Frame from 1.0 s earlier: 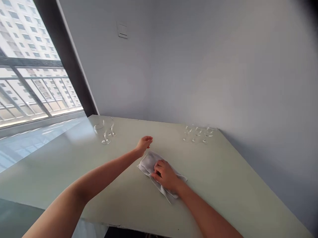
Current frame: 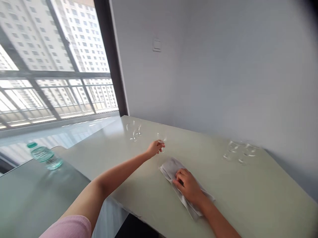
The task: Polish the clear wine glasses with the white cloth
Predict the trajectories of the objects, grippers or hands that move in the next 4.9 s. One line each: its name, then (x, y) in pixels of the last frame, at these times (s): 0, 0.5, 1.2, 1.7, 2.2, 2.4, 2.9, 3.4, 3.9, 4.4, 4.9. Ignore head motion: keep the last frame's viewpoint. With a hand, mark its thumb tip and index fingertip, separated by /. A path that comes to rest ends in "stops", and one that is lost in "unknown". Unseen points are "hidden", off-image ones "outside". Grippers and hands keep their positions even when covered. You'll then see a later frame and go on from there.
clear wine glass: (160, 141) (125, 137) stops
clear wine glass: (231, 150) (231, 150) (233, 151) (176, 145) (126, 149) (120, 147) stops
clear wine glass: (247, 153) (247, 153) (247, 153) (247, 153) (247, 153) (247, 153) (247, 153) (238, 150) (150, 154) (126, 158) (118, 156)
left hand: (164, 145)/(164, 145) (132, 141)/(131, 142) (123, 145)/(119, 142) (141, 151)/(143, 148) (130, 151)/(130, 151) (124, 150)/(124, 150) (125, 150)/(123, 148) (110, 158)/(107, 154) (144, 164)/(144, 157) (130, 164)/(129, 157) (120, 161)/(119, 155)
right hand: (175, 180)/(178, 184) (175, 179)/(179, 184) (223, 154)/(230, 152) (170, 152)/(170, 146) (167, 160)/(166, 154) (201, 165)/(201, 164) (242, 165)/(247, 165) (227, 150)/(228, 150) (148, 160)/(148, 156) (143, 171)/(144, 159) (176, 172)/(175, 164)

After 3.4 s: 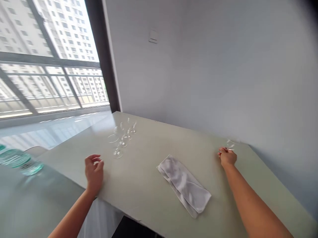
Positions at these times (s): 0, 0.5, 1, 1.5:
clear wine glass: (229, 147) (148, 155) (121, 160) (112, 158)
left hand: (103, 161)/(99, 156) (142, 165)/(142, 158) (126, 165)/(124, 158) (114, 163)/(113, 156)
right hand: (219, 146)/(220, 147) (146, 161)/(145, 157) (140, 173)/(140, 159) (174, 172)/(173, 163)

